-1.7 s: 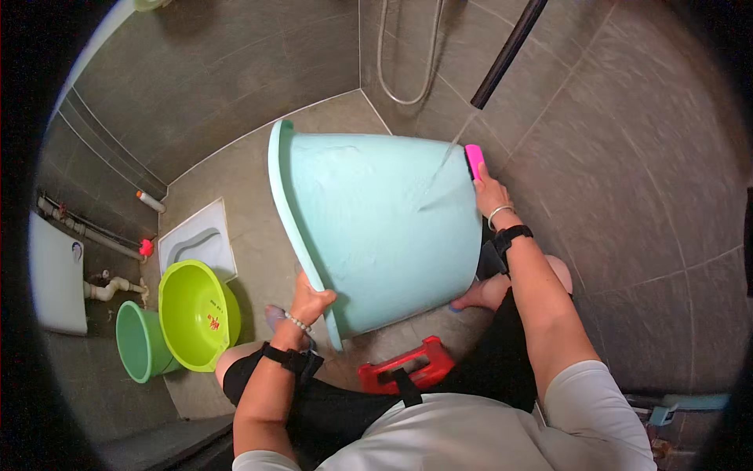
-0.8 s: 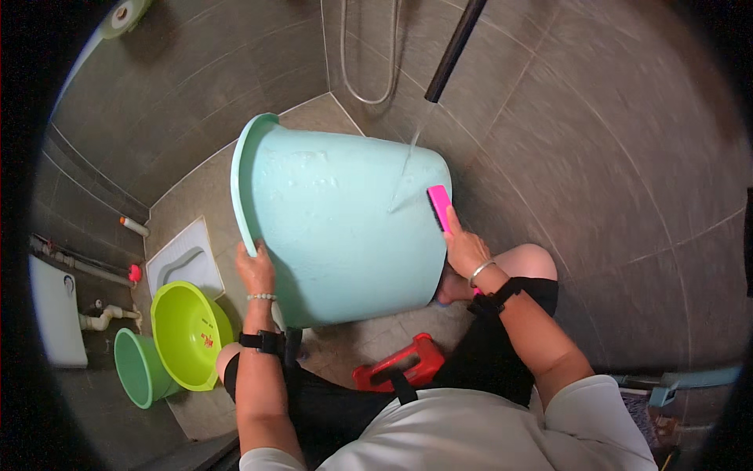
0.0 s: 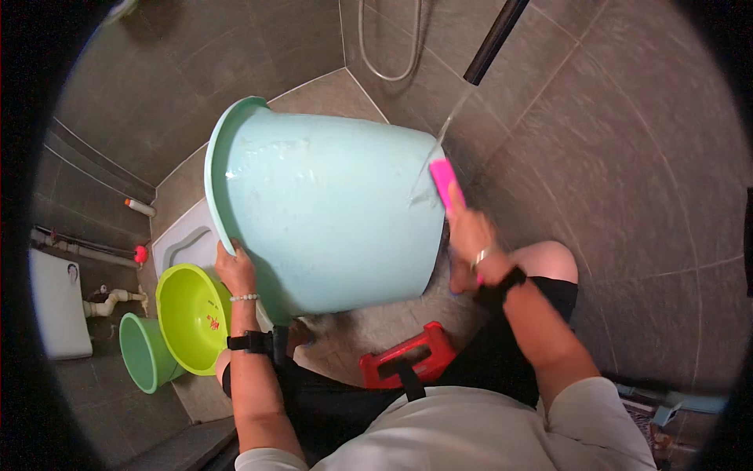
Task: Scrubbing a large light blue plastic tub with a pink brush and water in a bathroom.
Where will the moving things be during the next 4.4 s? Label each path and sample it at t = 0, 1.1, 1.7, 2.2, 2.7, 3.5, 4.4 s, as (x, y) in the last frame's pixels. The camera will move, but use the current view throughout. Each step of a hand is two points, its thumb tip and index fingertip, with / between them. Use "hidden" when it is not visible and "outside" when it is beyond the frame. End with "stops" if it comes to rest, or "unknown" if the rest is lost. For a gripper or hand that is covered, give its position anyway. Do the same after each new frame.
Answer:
large light blue plastic tub: (327, 210) (330, 211) (326, 207) (319, 209) (318, 211) (297, 226) (308, 222)
pink scrub brush: (449, 197) (435, 264) (357, 196) (374, 192) (385, 209) (382, 202) (348, 267)
left hand: (234, 240)/(233, 239) (238, 237)/(233, 234) (244, 244)/(241, 242) (236, 246)/(231, 241) (237, 246)/(232, 240) (246, 245)/(238, 238) (244, 224)/(239, 222)
right hand: (453, 210)/(459, 178) (425, 281)/(444, 248) (377, 213)/(376, 172) (392, 210)/(392, 172) (398, 228)/(401, 190) (383, 221)/(386, 190) (359, 290)/(359, 252)

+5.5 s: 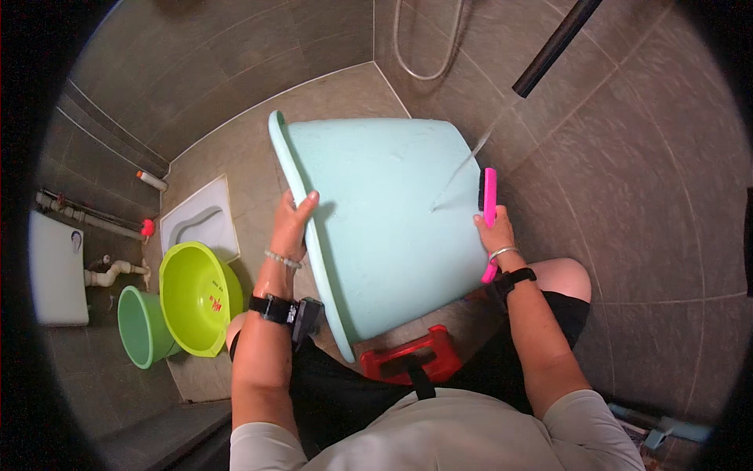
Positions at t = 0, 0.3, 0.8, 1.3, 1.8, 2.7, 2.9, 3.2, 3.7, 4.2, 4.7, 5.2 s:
large light blue plastic tub: (382, 221) (386, 224) (395, 246) (389, 266) (391, 265) (389, 281) (390, 277) (390, 260) (393, 254) (392, 252) (389, 248) (386, 244)
pink scrub brush: (489, 212) (494, 214) (503, 243) (504, 272) (504, 260) (379, 266) (434, 198) (443, 220) (406, 227) (433, 194) (439, 263) (418, 277)
left hand: (320, 198)/(314, 191) (360, 310)/(351, 282) (312, 265)/(312, 252) (306, 237)/(303, 215) (303, 249)/(292, 215) (308, 293)/(297, 293) (309, 291)/(295, 291) (281, 283)/(277, 281) (277, 257)/(273, 253) (275, 258)/(273, 252) (265, 244)/(262, 237) (262, 241)/(260, 232)
right hand: (477, 217)/(491, 212) (478, 216)/(492, 214) (488, 246)/(505, 245) (489, 279)/(509, 275) (496, 277)/(505, 265) (420, 277)/(397, 264) (448, 222)/(433, 199) (467, 247)/(452, 225) (443, 249)/(422, 222) (452, 218)/(443, 190) (469, 287)/(458, 254) (445, 305)/(432, 273)

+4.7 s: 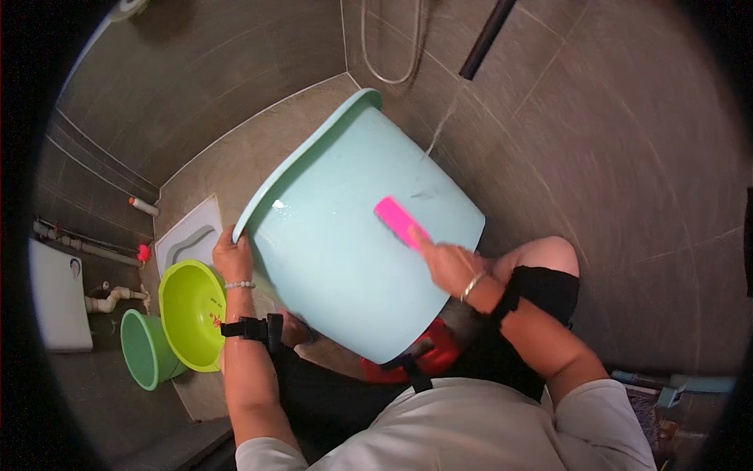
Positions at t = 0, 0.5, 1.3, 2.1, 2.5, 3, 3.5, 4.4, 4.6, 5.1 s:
large light blue plastic tub: (359, 224) (356, 221) (347, 225) (345, 227) (346, 226) (348, 237) (356, 271) (341, 223) (332, 220) (339, 210)
pink scrub brush: (408, 231) (388, 246) (469, 244) (418, 281) (458, 235) (468, 247) (468, 286) (418, 268) (409, 270) (408, 266)
left hand: (241, 232)/(238, 226) (238, 231)/(235, 223) (228, 226)/(224, 224) (228, 228)/(224, 225) (236, 226)/(230, 222) (240, 222)/(236, 215) (249, 212)/(242, 207) (246, 199)/(242, 190) (249, 200)/(247, 189) (274, 203)/(252, 194)
right hand: (440, 251)/(426, 220) (418, 271)/(401, 241) (459, 263)/(468, 236) (424, 304)/(427, 268) (446, 245)/(456, 235) (449, 251)/(462, 247) (453, 290)/(461, 285) (399, 271)/(390, 274) (390, 268)/(385, 270) (380, 269)/(380, 268)

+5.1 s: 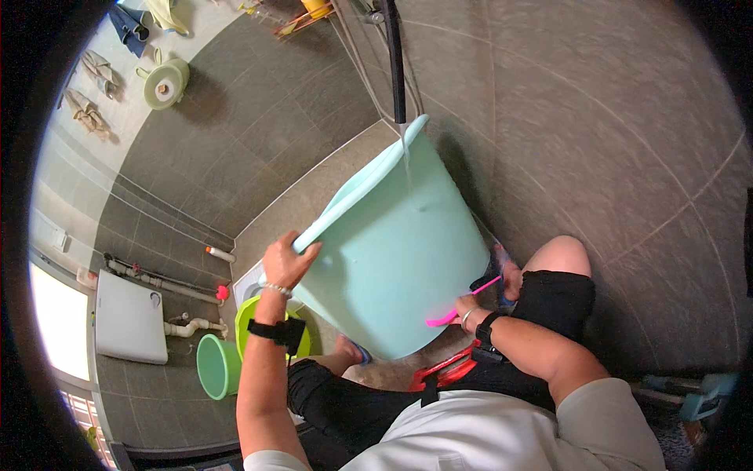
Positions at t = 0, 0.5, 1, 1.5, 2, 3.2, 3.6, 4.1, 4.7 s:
large light blue plastic tub: (391, 247) (401, 239) (415, 225) (411, 224) (406, 226) (402, 210) (396, 210) (396, 200) (400, 192)
pink scrub brush: (473, 296) (477, 299) (491, 293) (484, 282) (409, 249) (397, 198) (412, 200) (384, 165) (465, 152)
left hand: (318, 243)/(303, 238) (343, 225)/(343, 220) (372, 246)/(362, 237) (360, 219)/(353, 213) (346, 226)/(343, 218) (334, 238)/(329, 236) (332, 239)/(327, 237) (349, 237)/(342, 233) (375, 229)/(365, 222)
right hand: (445, 301)/(447, 300) (449, 317)/(453, 310) (466, 317)/(473, 307) (465, 297)/(464, 294) (429, 274)/(417, 244) (414, 221)/(410, 189) (421, 227)/(418, 195) (391, 190)/(388, 159) (459, 160)/(467, 142)

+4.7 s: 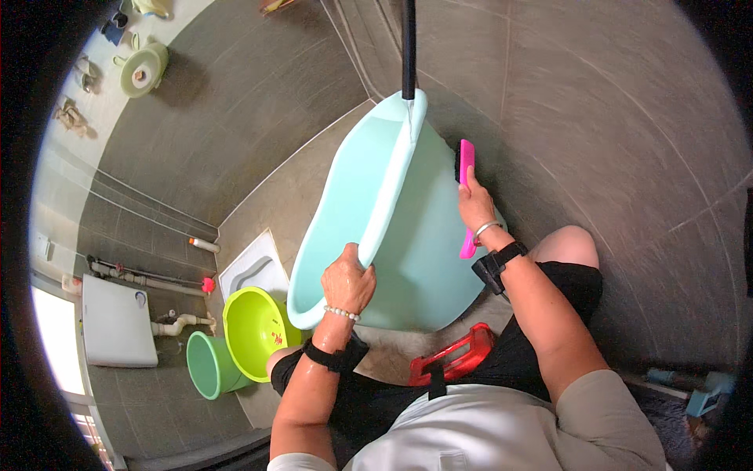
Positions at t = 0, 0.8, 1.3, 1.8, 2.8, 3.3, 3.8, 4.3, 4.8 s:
large light blue plastic tub: (394, 224) (401, 240) (398, 234) (401, 231) (390, 226) (393, 227) (386, 215) (366, 205) (356, 220)
pink scrub brush: (466, 177) (421, 195) (474, 226) (466, 224) (418, 174) (407, 197) (415, 192) (387, 215) (447, 194)
left hand: (366, 264)/(355, 256) (362, 259)/(357, 245) (345, 261)/(342, 249) (336, 264)/(333, 252) (324, 285)/(322, 275) (334, 214)/(324, 218) (310, 232)/(306, 226) (282, 216)/(282, 221) (274, 254)/(278, 264)
right hand: (459, 187)/(469, 165) (417, 227)/(426, 193) (468, 240)/(480, 216) (461, 240)/(472, 215) (418, 188)/(418, 167) (411, 223)/(412, 190) (419, 218)/(422, 186) (398, 242)/(388, 210) (445, 219)/(453, 188)

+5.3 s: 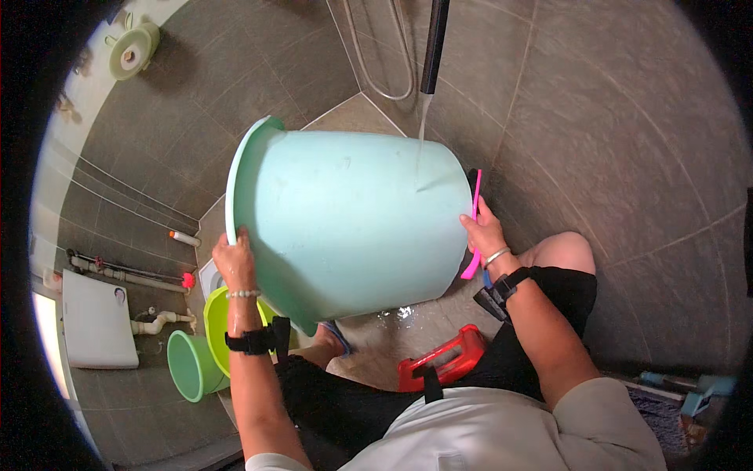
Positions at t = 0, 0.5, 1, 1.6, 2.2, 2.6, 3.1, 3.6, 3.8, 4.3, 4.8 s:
large light blue plastic tub: (348, 221) (345, 202) (329, 210) (332, 215) (337, 216) (335, 218) (335, 216) (324, 210) (329, 200) (329, 215) (326, 219)
pink scrub brush: (475, 207) (476, 200) (443, 202) (415, 199) (472, 194) (459, 222) (462, 198) (406, 197) (454, 148) (421, 162) (385, 173)
left hand: (242, 228)/(242, 237) (262, 271)/(260, 271) (240, 239)/(232, 241) (244, 265)/(236, 262) (247, 268)/(238, 266) (246, 267)/(236, 267) (242, 275)/(234, 272) (264, 270)/(245, 273) (267, 269)/(247, 272) (273, 279)/(254, 282) (275, 279)/(256, 284)
right hand: (463, 219)/(474, 196) (458, 214)/(478, 190) (451, 229)/(455, 199) (437, 225)/(427, 192) (479, 201)/(478, 180) (463, 242)/(465, 211) (470, 215)/(461, 187) (428, 220)/(412, 191) (450, 174)/(446, 152) (426, 190)/(413, 162) (394, 201)/(380, 170)

